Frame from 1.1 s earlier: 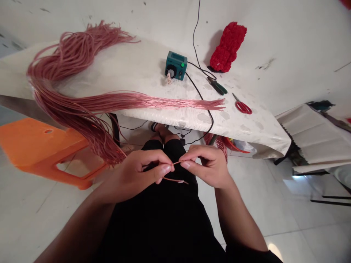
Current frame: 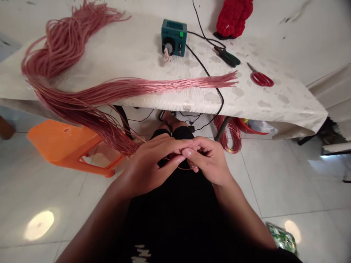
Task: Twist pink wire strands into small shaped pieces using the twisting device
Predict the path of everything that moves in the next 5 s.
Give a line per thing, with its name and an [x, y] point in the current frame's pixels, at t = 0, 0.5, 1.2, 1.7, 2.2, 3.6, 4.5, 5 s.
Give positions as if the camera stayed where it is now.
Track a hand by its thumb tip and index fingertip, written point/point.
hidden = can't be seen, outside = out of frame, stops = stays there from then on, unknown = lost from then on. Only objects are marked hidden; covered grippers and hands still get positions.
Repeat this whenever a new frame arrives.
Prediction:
single pink wire strand: [182, 154] [184, 151] [185, 150] [188, 152] [187, 164] [185, 156] [187, 154] [189, 151]
left hand: [180, 156]/[194, 142] [182, 154]/[181, 151] [181, 152]/[182, 143] [183, 152]/[187, 156] [184, 155]/[182, 161] [181, 150]/[184, 153] [181, 157]/[195, 147] [181, 158]/[191, 147]
right hand: [184, 152]/[183, 154] [187, 149]/[186, 153] [190, 149]/[189, 152] [192, 147]/[189, 148] [186, 152]/[197, 161] [190, 151]/[189, 160] [190, 157]/[189, 166] [191, 152]/[190, 153]

